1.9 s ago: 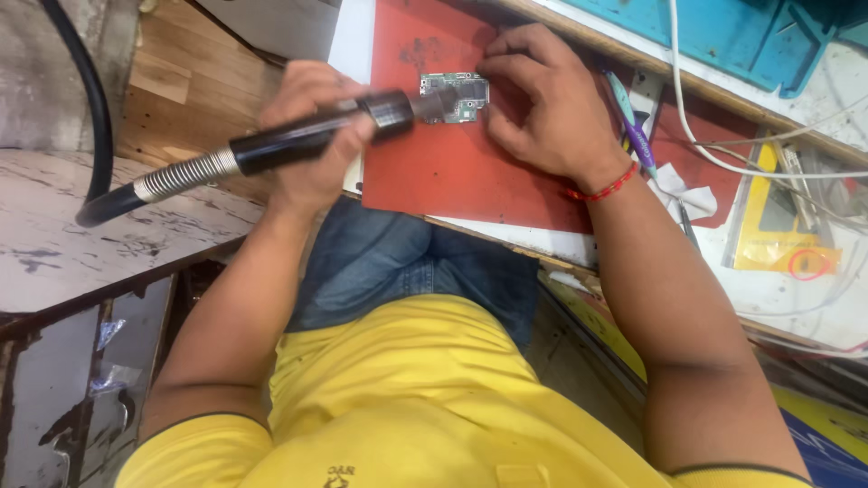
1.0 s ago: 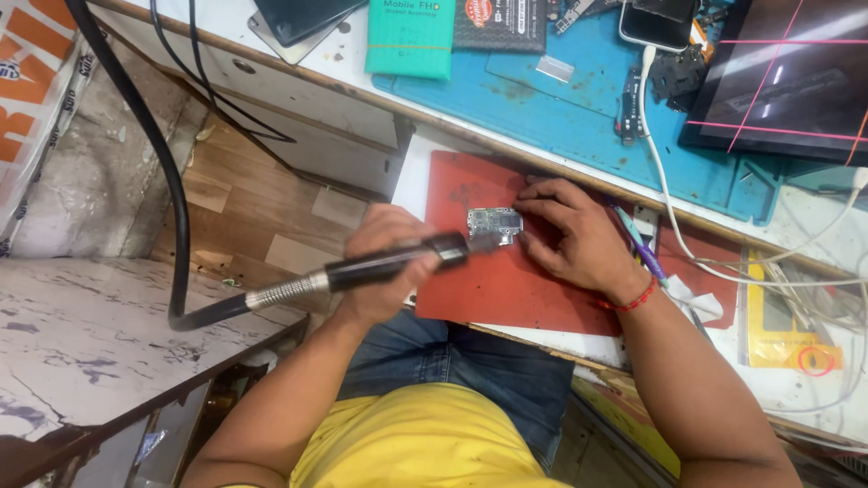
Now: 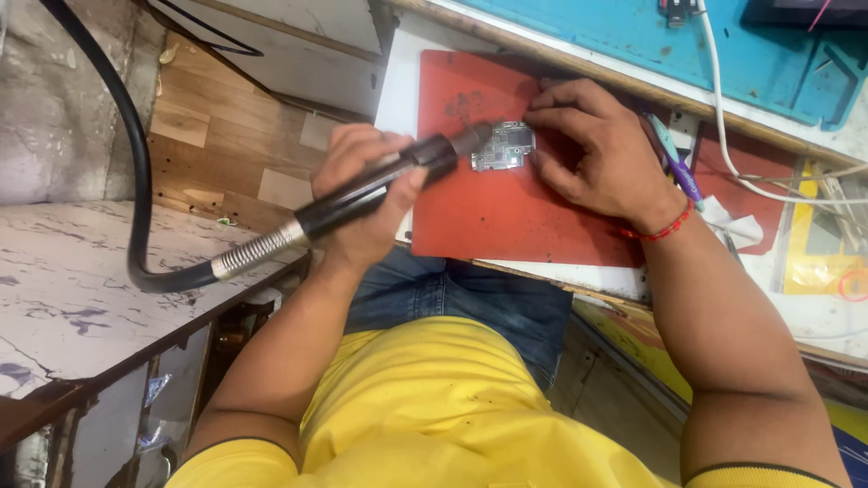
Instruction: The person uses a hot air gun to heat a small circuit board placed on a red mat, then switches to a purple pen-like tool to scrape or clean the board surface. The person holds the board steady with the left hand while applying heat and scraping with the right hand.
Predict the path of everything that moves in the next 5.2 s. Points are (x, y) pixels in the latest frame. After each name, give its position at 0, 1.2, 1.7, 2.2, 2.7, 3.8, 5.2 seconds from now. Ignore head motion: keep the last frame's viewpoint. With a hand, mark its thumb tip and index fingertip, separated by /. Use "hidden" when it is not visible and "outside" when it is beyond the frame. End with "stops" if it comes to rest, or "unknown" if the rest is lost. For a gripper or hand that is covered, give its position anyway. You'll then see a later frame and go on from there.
black hot air gun: (372, 190) (373, 196) (372, 191) (337, 175) (374, 194) (362, 179) (378, 186)
small green circuit board: (502, 145) (505, 138) (510, 130) (510, 130) (504, 147) (509, 129) (501, 146)
left hand: (428, 182)/(411, 162) (425, 179)/(409, 162) (425, 176)/(414, 150) (395, 159)/(388, 136) (431, 167)/(417, 143) (420, 174)/(405, 141) (437, 173)/(420, 145)
right hand: (539, 153)/(532, 115) (533, 168)/(528, 108) (505, 350)/(512, 341) (511, 318)/(514, 288) (541, 153)/(538, 116) (544, 138)/(540, 105) (540, 152)/(532, 116)

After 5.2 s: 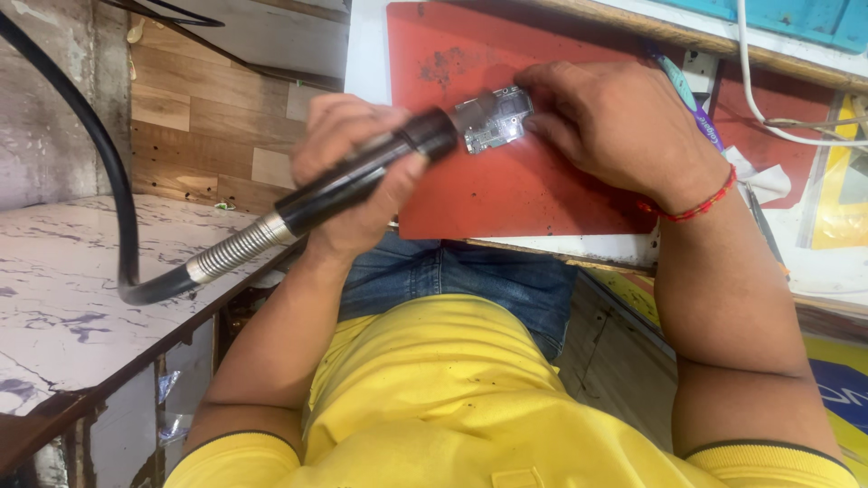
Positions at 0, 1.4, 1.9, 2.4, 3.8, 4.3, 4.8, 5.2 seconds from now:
black hot air gun: (359, 178) (369, 188) (358, 179) (360, 171) (360, 161) (350, 159) (352, 173) (338, 160)
small green circuit board: (494, 119) (526, 95) (523, 108) (508, 106) (506, 114) (514, 99) (517, 106) (531, 91)
left hand: (423, 158)/(403, 127) (430, 173)/(409, 136) (425, 168)/(402, 137) (428, 166)/(407, 135) (426, 152)/(408, 120) (411, 150)/(391, 119) (407, 151)/(391, 126) (397, 143)/(381, 118)
right hand: (538, 122)/(527, 82) (552, 123)/(543, 68) (550, 126)/(534, 73) (555, 111)/(549, 66) (553, 122)/(546, 81) (560, 101)/(558, 69) (559, 102)/(555, 61) (548, 119)/(564, 68)

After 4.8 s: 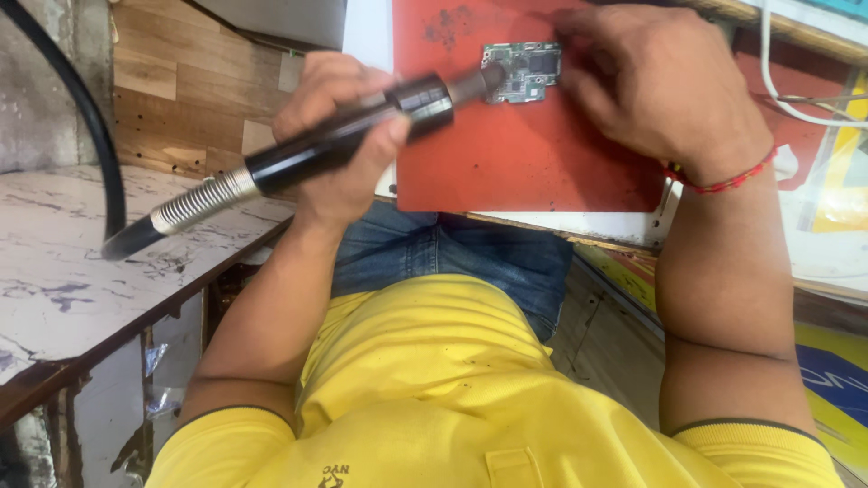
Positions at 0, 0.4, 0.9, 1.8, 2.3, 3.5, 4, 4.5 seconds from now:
black hot air gun: (343, 140) (329, 125) (350, 136) (357, 130) (369, 135) (362, 149) (370, 167) (367, 160)
small green circuit board: (521, 72) (534, 57) (523, 50) (506, 72) (505, 71) (506, 59) (509, 63) (498, 72)
left hand: (403, 117)/(385, 90) (393, 108)/(375, 80) (410, 122)/(391, 86) (420, 121)/(400, 82) (431, 123)/(409, 82) (423, 133)/(393, 96) (428, 142)/(411, 116) (428, 134)/(410, 118)
right hand: (564, 70)/(562, 24) (551, 90)/(571, 33) (554, 86)/(554, 15) (553, 76)/(551, 43) (555, 82)/(548, 38) (554, 70)/(552, 29) (558, 71)/(552, 31) (543, 82)/(543, 44)

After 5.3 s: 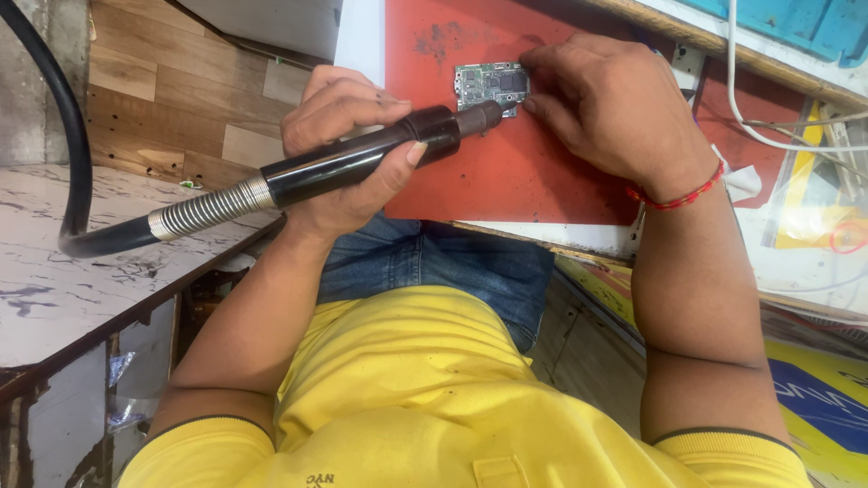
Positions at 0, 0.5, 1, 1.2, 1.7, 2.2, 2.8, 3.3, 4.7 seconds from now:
black hot air gun: (355, 159) (352, 164) (345, 157) (347, 152) (349, 169) (350, 171) (345, 150) (355, 171) (348, 180)
small green circuit board: (491, 87) (492, 89) (493, 91) (498, 92) (504, 87) (505, 91) (495, 101) (503, 91) (514, 88)
left hand: (420, 148)/(403, 120) (417, 152)/(400, 124) (411, 138)/(391, 111) (412, 136)/(393, 104) (409, 148)/(392, 126) (411, 148)/(391, 121) (418, 145)/(395, 113) (417, 153)/(392, 124) (409, 154)/(387, 123)
right hand: (532, 102)/(538, 70) (534, 101)/(538, 69) (537, 102)/(541, 69) (542, 102)/(546, 69) (535, 118)/(531, 55) (549, 108)/(537, 65) (540, 107)/(534, 70) (548, 105)/(546, 67) (542, 121)/(538, 57)

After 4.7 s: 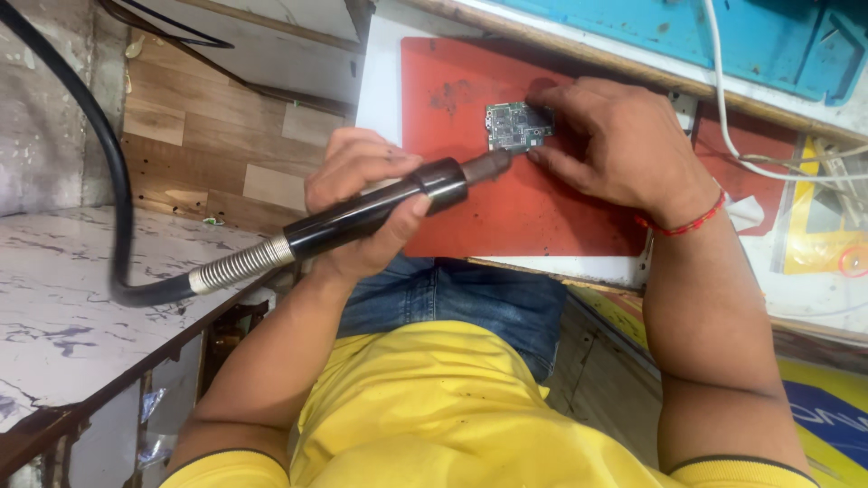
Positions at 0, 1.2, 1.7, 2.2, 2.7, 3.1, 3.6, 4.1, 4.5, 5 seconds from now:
black hot air gun: (370, 213) (377, 205) (370, 185) (356, 185) (357, 196) (354, 188) (365, 186) (376, 198) (352, 186) (375, 191)
small green circuit board: (518, 126) (503, 120) (496, 140) (504, 132) (510, 126) (514, 125) (502, 136) (504, 129) (514, 122) (506, 131)
left hand: (425, 190)/(404, 162) (435, 198)/(414, 163) (432, 181)/(409, 154) (422, 174)/(401, 145) (415, 181)/(393, 149) (421, 180)/(402, 155) (427, 174)/(409, 145) (428, 188)/(410, 158) (415, 175)/(395, 146) (433, 182)/(411, 152)
right hand: (545, 154)/(539, 99) (542, 137)/(542, 97) (541, 144)/(538, 115) (545, 141)/(543, 110) (551, 138)/(546, 99) (553, 135)/(544, 92) (544, 144)/(534, 109) (542, 138)/(538, 104) (552, 128)/(550, 94) (550, 141)/(544, 107)

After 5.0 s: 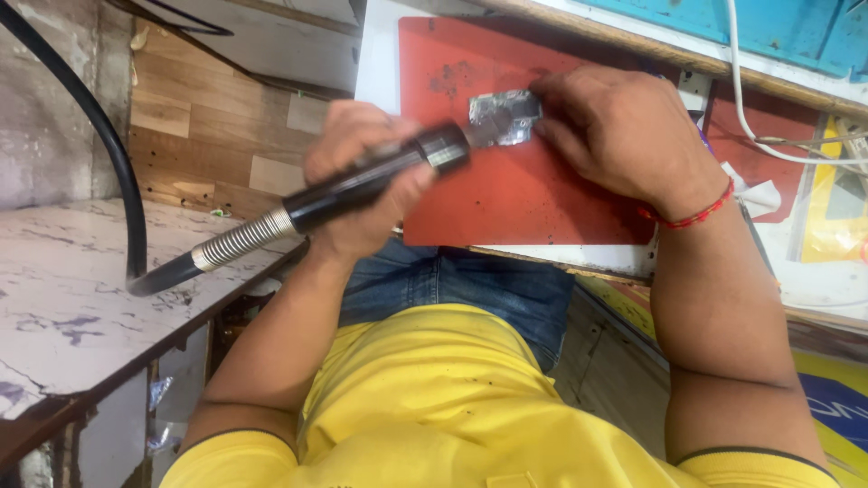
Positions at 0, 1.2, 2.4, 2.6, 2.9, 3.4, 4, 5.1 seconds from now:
black hot air gun: (372, 180) (369, 195) (390, 183) (386, 187) (371, 182) (364, 189) (349, 169) (362, 183)
left hand: (430, 169)/(407, 140) (419, 174)/(391, 150) (449, 178)/(425, 138) (443, 178)/(423, 145) (429, 165)/(407, 135) (421, 171)/(400, 144) (410, 156)/(388, 130) (422, 170)/(400, 141)
right hand: (549, 126)/(543, 91) (556, 111)/(555, 79) (535, 128)/(535, 95) (533, 129)/(536, 95) (535, 129)/(535, 95) (546, 119)/(545, 80) (530, 140)/(532, 81) (534, 137)/(531, 82)

